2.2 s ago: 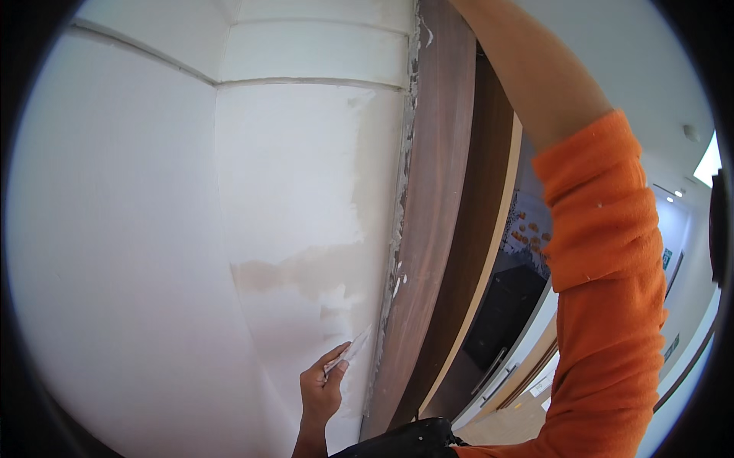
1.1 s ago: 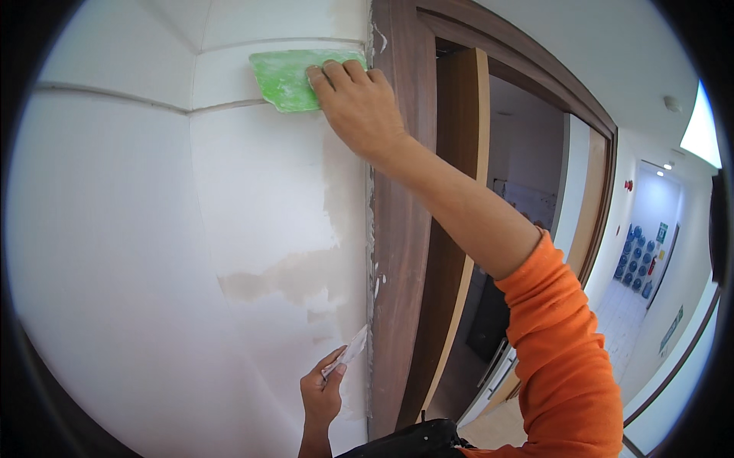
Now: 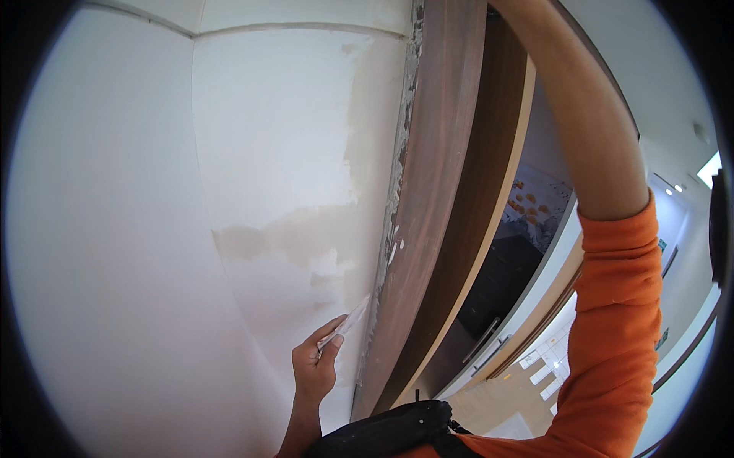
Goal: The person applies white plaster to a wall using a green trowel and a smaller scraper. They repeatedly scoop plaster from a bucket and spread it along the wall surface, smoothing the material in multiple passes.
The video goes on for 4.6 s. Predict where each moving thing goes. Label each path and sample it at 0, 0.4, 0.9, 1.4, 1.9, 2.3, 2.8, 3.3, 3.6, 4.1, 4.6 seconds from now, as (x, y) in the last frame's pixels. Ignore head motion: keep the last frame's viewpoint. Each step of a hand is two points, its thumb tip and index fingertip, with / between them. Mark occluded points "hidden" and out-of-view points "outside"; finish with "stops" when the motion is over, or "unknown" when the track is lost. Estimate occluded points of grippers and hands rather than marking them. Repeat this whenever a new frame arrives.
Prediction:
green plastic trowel: (336, 26) (335, 21) (334, 15) (326, 11) (324, 66) outside (429, 101) (404, 325) (479, 169) (408, 300) hidden
small plaster-covered red scraper: (344, 324) (347, 326) (347, 323) (342, 324) (350, 322) (351, 320) (320, 308) (323, 322) (291, 303) (309, 305) (310, 309)
left hand: (337, 337)/(338, 319) (338, 338)/(340, 319) (340, 337)/(340, 318) (338, 338)/(337, 319) (343, 336)/(344, 316) (342, 335)/(342, 316) (289, 317)/(296, 292) (298, 322)/(312, 303) (273, 327)/(273, 302) (298, 325)/(297, 304) (299, 326)/(297, 308)
right hand: outside outside (371, 39)/(360, 10) (368, 41)/(361, 15) (368, 81)/(353, 60) outside (414, 164)/(412, 143) (413, 309)/(395, 295) (481, 210)/(485, 188) (423, 277)/(405, 259) outside

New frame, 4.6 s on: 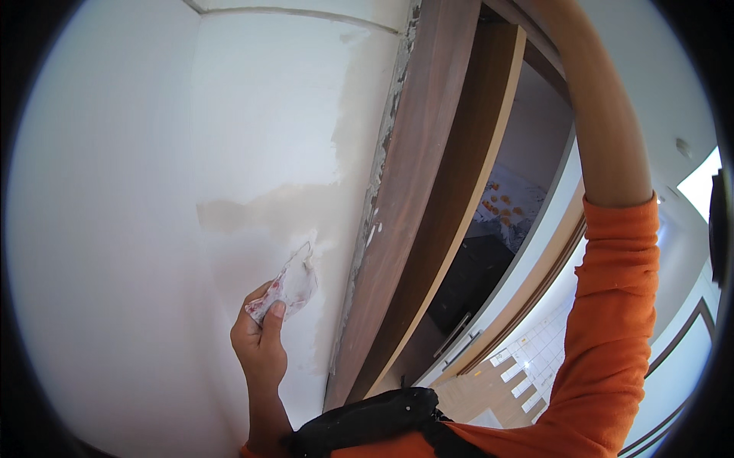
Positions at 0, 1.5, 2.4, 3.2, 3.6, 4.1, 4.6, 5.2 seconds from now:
green plastic trowel: hidden outside outside (369, 47) (387, 86) (372, 290) (375, 273) (355, 207)
small plaster-covered red scraper: (287, 286) (294, 292) (292, 293) (291, 294) (289, 289) (291, 290) (266, 283) (293, 292)
left hand: (275, 303)/(274, 285) (281, 307)/(279, 290) (276, 306)/(272, 286) (281, 307)/(280, 290) (273, 302)/(270, 284) (264, 293)/(276, 275) (262, 302)/(258, 283) (292, 302)/(294, 281)
right hand: outside (371, 20)/outside (365, 13)/outside outside (416, 122)/(409, 97) (364, 285)/(355, 264) (403, 282)/(398, 268) (383, 216)/(379, 205)

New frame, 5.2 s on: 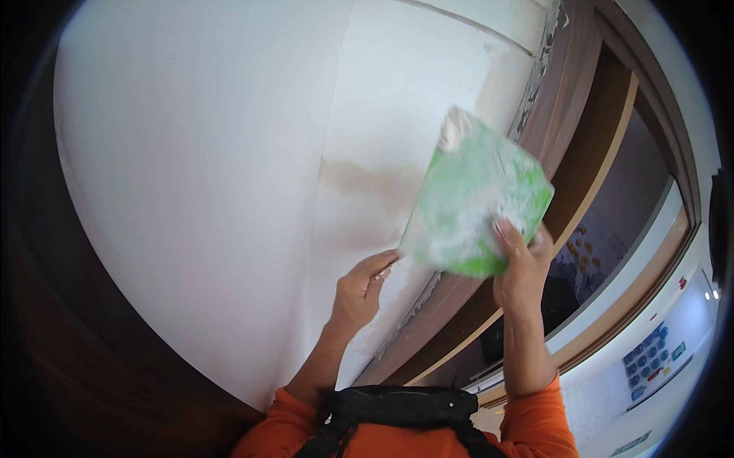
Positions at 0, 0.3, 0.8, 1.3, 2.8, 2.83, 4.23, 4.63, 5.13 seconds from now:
green plastic trowel: (476, 200) (421, 83) (395, 75) (414, 140) (457, 92) (455, 99) (481, 92) (465, 80) (518, 88)
small plaster-covered red scraper: (390, 263) (384, 251) (396, 273) (417, 288) (418, 310) (415, 309) (393, 309) (407, 312) (408, 311)
left hand: (386, 272)/(394, 254) (373, 270)/(374, 250) (390, 281)/(391, 265) (404, 296)/(410, 281) (409, 314)/(416, 303) (409, 314)/(415, 304) (403, 316)/(407, 305) stops
right hand: (498, 215)/(496, 205) (457, 126)/(448, 99) (423, 94)/(419, 91) (431, 153)/(419, 119) (444, 125)/(459, 96) (437, 126)/(452, 97) (444, 93)/(479, 71) (452, 126)/(467, 83) (485, 117)/(515, 92)

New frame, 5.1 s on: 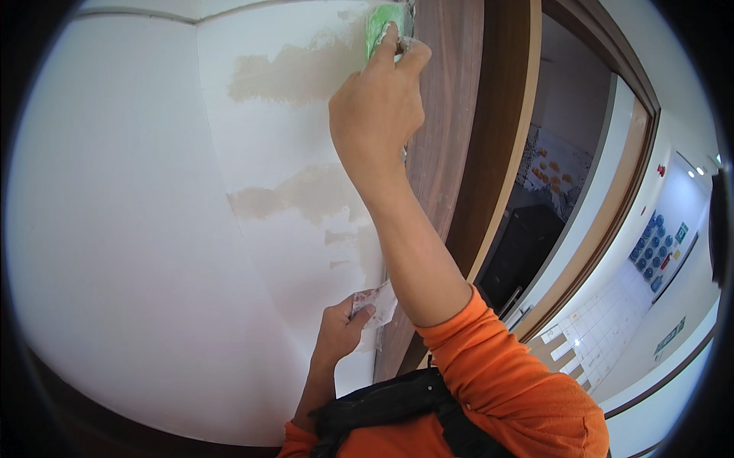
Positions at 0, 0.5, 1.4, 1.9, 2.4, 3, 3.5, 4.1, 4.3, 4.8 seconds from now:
green plastic trowel: (385, 37) (333, 108) (386, 279) (408, 232) (378, 223) (367, 282) (353, 252) (239, 117) (222, 70) (239, 86)
small plaster-covered red scraper: (374, 305) (348, 281) (321, 278) (330, 296) (364, 313) (300, 268) (302, 262) (328, 257) (330, 257) (334, 262)
left hand: (370, 308)/(371, 297) (332, 293)/(334, 282) (302, 284)/(311, 267) (288, 306)/(299, 276) (328, 296)/(351, 280) (296, 290)/(289, 268) (297, 287)/(299, 263) (321, 282)/(323, 261) (322, 283)/(325, 262) (324, 285)/(327, 266)
right hand: (361, 83)/(385, 43) (352, 141)/(351, 103) (394, 287)/(390, 266) (440, 248)/(439, 227) (394, 213)/(376, 194) (397, 279)/(388, 273) (386, 238)/(377, 227) (260, 146)/(235, 134) (265, 101)/(246, 85) (253, 119)/(244, 108)

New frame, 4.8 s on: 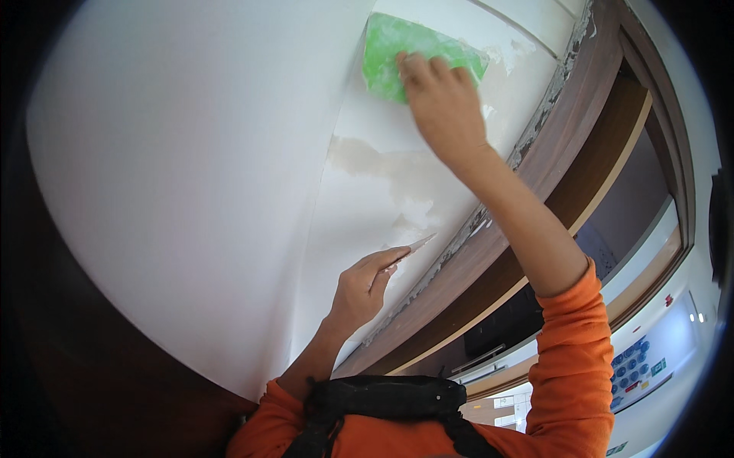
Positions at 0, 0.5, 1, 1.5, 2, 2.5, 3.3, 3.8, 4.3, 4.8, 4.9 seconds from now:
green plastic trowel: (419, 60) (379, 55) (419, 94) (585, 392) hidden outside outside outside outside outside outside
small plaster-covered red scraper: (411, 250) (407, 257) (404, 285) (448, 360) outside outside outside outside outside outside outside
left hand: (392, 266)/(402, 251) (394, 270)/(403, 254) (388, 294)/(393, 282) (454, 343)/(457, 344) (507, 451)/outside outside (539, 451)/outside outside outside outside outside
right hand: (415, 94)/(412, 80) (410, 81)/(400, 61) (408, 136)/(402, 125) (574, 404)/(580, 399) unknown

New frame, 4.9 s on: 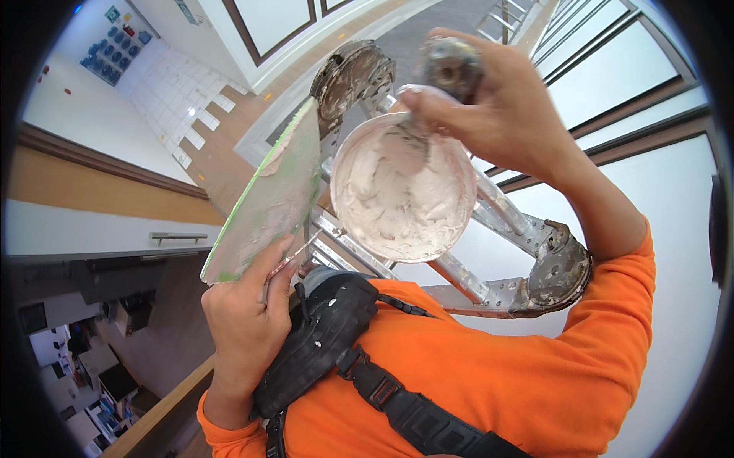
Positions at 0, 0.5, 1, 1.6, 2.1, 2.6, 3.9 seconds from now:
green plastic trowel: (270, 197) (314, 185) (327, 175) (250, 191) (373, 192) (340, 214) (387, 197)
small plaster-covered red scraper: (292, 254) (336, 255) (344, 250) (232, 288) (298, 293) (290, 306) (342, 261)
metal putty knife with gray handle: (427, 109) (399, 109) (382, 160) (463, 42) (512, 117) (461, 95) (423, 82)
left hand: (287, 269)/(286, 242) (328, 263)/(331, 232) (336, 259)/(338, 232) (218, 266)/(224, 259) (257, 271)/(280, 249) (254, 303)/(268, 275) (320, 265)/(330, 239)
right hand: (406, 98)/(424, 85) (375, 122)/(393, 93) (362, 200)/(366, 158) (567, 34)/(513, 3) (584, 133)/(585, 77) (549, 109)/(532, 59) (489, 14)/(462, 34)

